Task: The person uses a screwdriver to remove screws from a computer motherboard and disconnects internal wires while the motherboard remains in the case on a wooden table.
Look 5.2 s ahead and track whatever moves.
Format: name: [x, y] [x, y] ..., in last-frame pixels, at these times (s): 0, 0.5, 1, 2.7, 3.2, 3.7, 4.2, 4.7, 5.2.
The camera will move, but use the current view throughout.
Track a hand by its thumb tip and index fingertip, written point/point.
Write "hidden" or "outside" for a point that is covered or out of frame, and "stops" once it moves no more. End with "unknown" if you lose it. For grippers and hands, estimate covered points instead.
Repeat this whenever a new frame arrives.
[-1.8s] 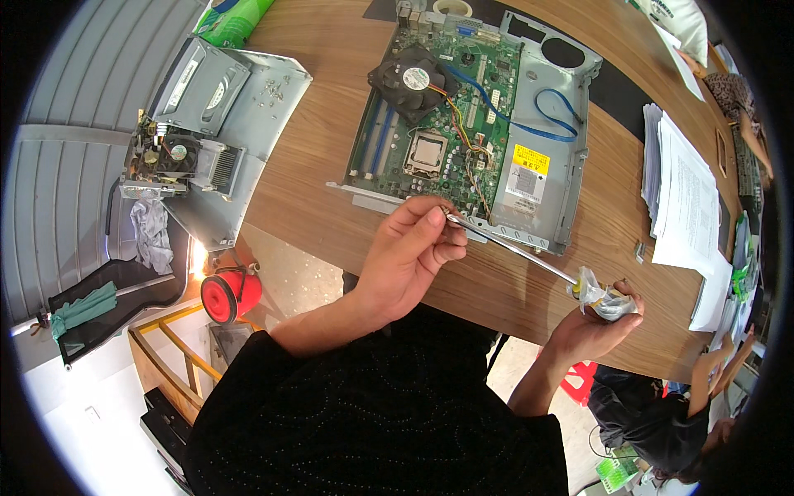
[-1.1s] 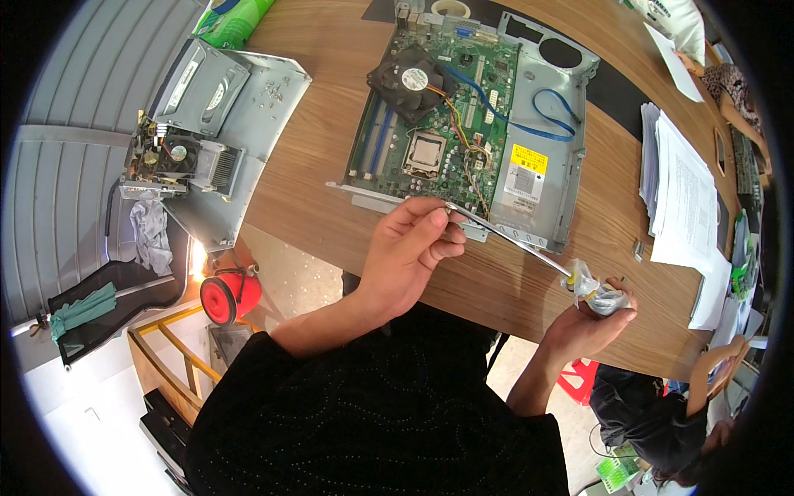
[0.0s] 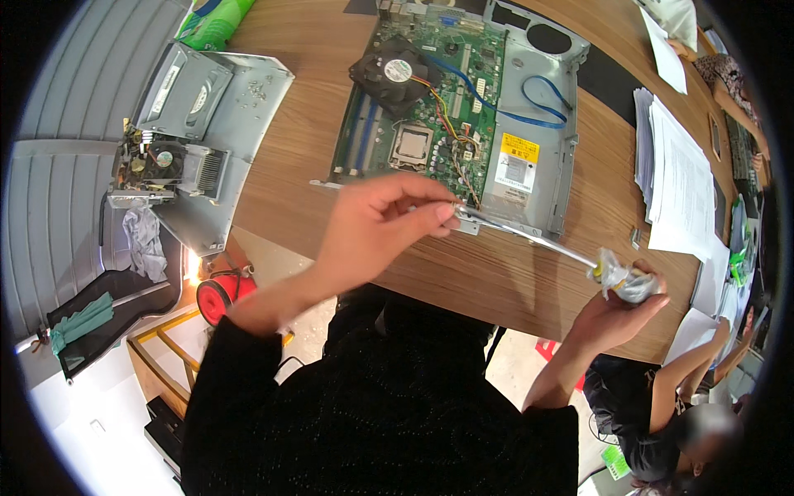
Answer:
yellow-handled screwdriver wrapped in plastic: [593, 265] [624, 193] [585, 202] [576, 180] [564, 191] [588, 185] [577, 190] [576, 173] [559, 200]
small metal screw: [457, 208] [482, 196] hidden hidden hidden hidden hidden hidden hidden
left hand: [436, 202]/[445, 191] [470, 196]/[468, 189] [465, 211]/[457, 201] [523, 243]/[562, 162] [544, 231]/[564, 138] [557, 239]/[585, 150] [547, 225]/[575, 141] [542, 246]/[572, 143] [530, 243]/[556, 146]
right hand: [667, 305]/[651, 272] [716, 179]/[700, 147] [659, 218]/[656, 158] [542, 206]/[611, 166] [563, 238]/[595, 155] [586, 220]/[610, 154] [563, 225]/[596, 130] [566, 224]/[605, 162] [560, 262]/[590, 169]

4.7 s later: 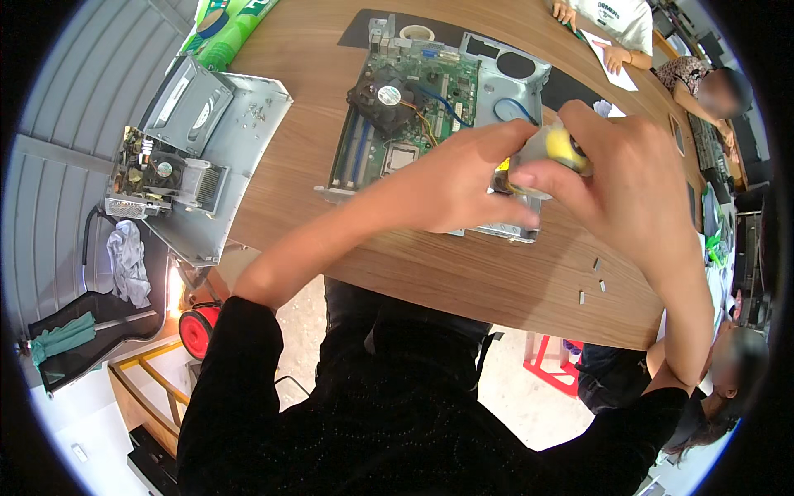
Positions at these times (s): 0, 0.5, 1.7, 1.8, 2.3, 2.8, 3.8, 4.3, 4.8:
yellow-handled screwdriver wrapped in plastic: [543, 154] [533, 173] [442, 169] [431, 169] [436, 158] [441, 150] [524, 169] [531, 179] [545, 173]
left hand: [524, 221]/[538, 137] [514, 216]/[526, 140] [468, 207]/[484, 167] [463, 209]/[479, 168] [461, 205]/[477, 175] [456, 208]/[473, 185] [487, 210]/[489, 199] [498, 211]/[485, 204] [493, 216]/[486, 205]
right hand: [541, 189]/[564, 138] [542, 215]/[551, 138] [496, 215]/[488, 157] [492, 218]/[483, 159] [479, 213]/[463, 160] [472, 194]/[454, 134] [528, 211]/[517, 110] [524, 204]/[527, 125] [514, 184]/[549, 132]

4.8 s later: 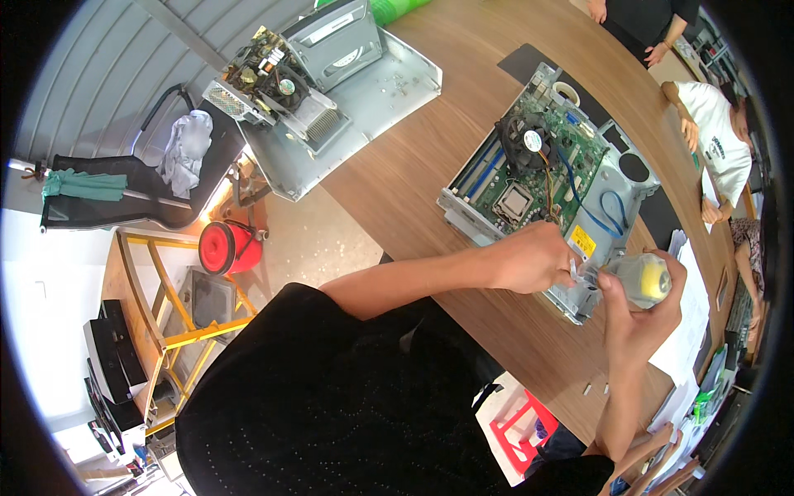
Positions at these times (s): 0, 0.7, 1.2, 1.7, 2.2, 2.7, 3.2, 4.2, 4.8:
yellow-handled screwdriver wrapped in plastic: [627, 275] [630, 253] [663, 305] [646, 325] [641, 324] [687, 295] [671, 254] [673, 253] [663, 218]
small metal screw: hidden hidden hidden hidden hidden [554, 212] [572, 208] stops
left hand: [567, 287]/[565, 275] [491, 121]/[494, 110] [407, 81]/[410, 78] [402, 84]/[402, 78] [410, 80]/[407, 76] [548, 208]/[543, 205] [568, 206]/[567, 201] [562, 209]/[566, 204] [559, 209]/[564, 205]
right hand: [607, 274]/[649, 248] [644, 250]/[669, 210] [701, 326]/[724, 283] [676, 342]/[703, 301] [671, 337]/[699, 299] [720, 298]/[735, 274] [699, 253]/[708, 241] [695, 252]/[709, 239] [677, 205]/[697, 198]

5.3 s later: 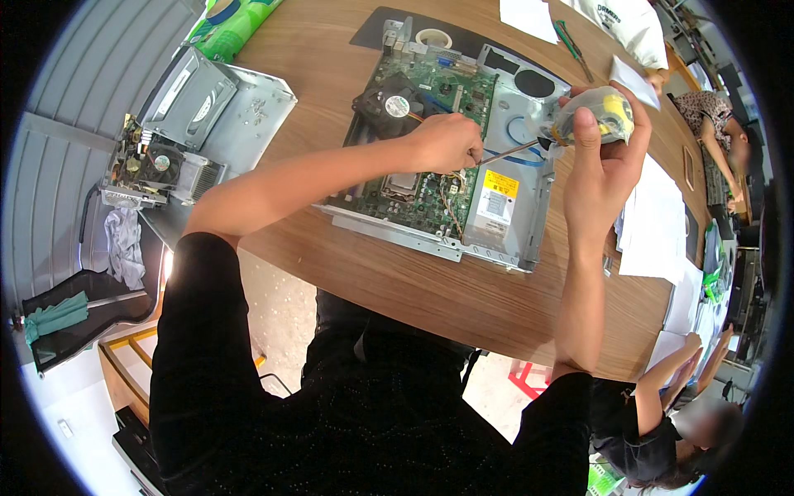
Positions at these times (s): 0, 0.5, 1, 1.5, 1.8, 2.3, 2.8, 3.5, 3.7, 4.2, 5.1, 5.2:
yellow-handled screwdriver wrapped in plastic: [568, 129] [572, 134] [570, 133] [565, 133] [551, 133] [546, 116] [535, 104] [538, 103] [543, 108] [541, 122] [537, 104] [541, 103]
left hand: [468, 164]/[471, 161] [470, 165]/[471, 160] [474, 172]/[477, 158] [500, 165]/[503, 161] [511, 164]/[506, 156] [511, 150]/[507, 141] [504, 142]/[504, 138] [506, 154]/[505, 139] [510, 148]/[512, 142] [504, 155]/[511, 140] [502, 152]/[497, 144] [506, 146]/[506, 143]
right hand: [583, 108]/[608, 88] [586, 109]/[616, 100] [561, 98]/[610, 117] [593, 135]/[614, 84] [575, 117]/[599, 97] [577, 104]/[589, 79] [556, 104]/[561, 59] [555, 105]/[577, 78] [562, 95]/[591, 79] [556, 111]/[573, 75] [542, 115]/[550, 69] [544, 92]/[560, 51]

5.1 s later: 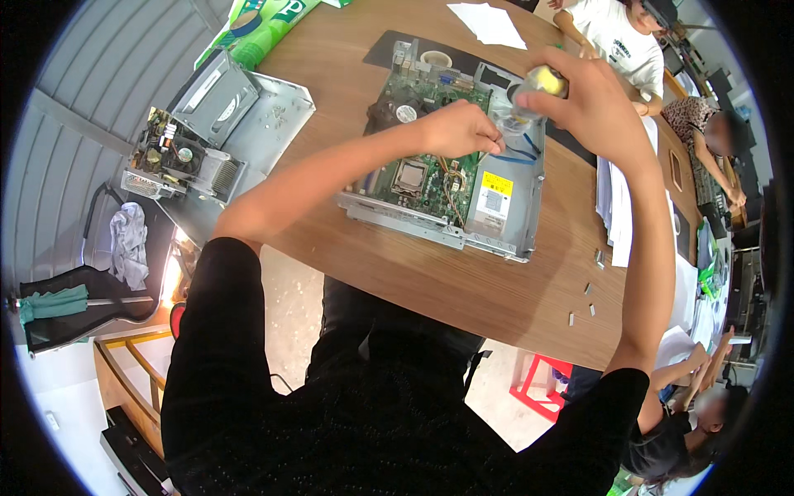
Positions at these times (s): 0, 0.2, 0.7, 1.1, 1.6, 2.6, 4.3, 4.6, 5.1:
yellow-handled screwdriver wrapped in plastic: [522, 105] [526, 106] [515, 111] [537, 107] [571, 129] [573, 211] [549, 196] [541, 194] [521, 193]
small metal screw: hidden hidden hidden hidden hidden [392, 180] [380, 145] [380, 145] [378, 133]
left hand: [495, 152]/[491, 146] [499, 147]/[499, 146] [409, 88]/[414, 72] [257, 103]/[257, 99] [261, 116]/[260, 113] [381, 180]/[383, 174] [372, 126]/[383, 142] [369, 129]/[379, 142] [368, 122]/[374, 133]
right hand: [524, 107]/[529, 72] [527, 92]/[538, 59] [517, 102]/[540, 93] [546, 76]/[563, 69] [604, 108]/[608, 102] [641, 203]/[629, 178] [620, 208]/[614, 181] [612, 207]/[604, 177] [579, 212]/[580, 196]

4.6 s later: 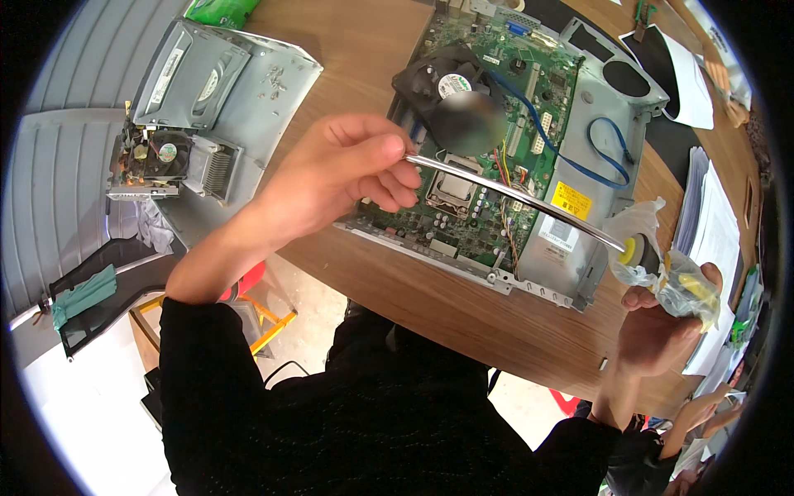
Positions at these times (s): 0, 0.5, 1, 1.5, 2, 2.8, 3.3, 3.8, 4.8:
yellow-handled screwdriver wrapped in plastic: [624, 249] [603, 255] [623, 196] [663, 175] [649, 148] [599, 25] [593, 31] [606, 42] [602, 42]
small metal screw: [407, 156] [404, 134] [447, 73] [523, 97] hidden hidden hidden hidden hidden
left hand: [388, 132]/[406, 147] [386, 118]/[399, 131] [453, 42]/[465, 69] [447, 139]/[450, 49] [436, 140]/[457, 54] [595, 77]/[605, 40] [595, 72]/[623, 16] [590, 61]/[607, 3] [599, 85]/[601, 8]
right hand: [693, 329]/[702, 257] [657, 339]/[669, 280] [689, 249]/[656, 228] [721, 211]/[704, 202] [692, 160]/[694, 164] [603, 1]/outside outside outside [621, 2]/outside

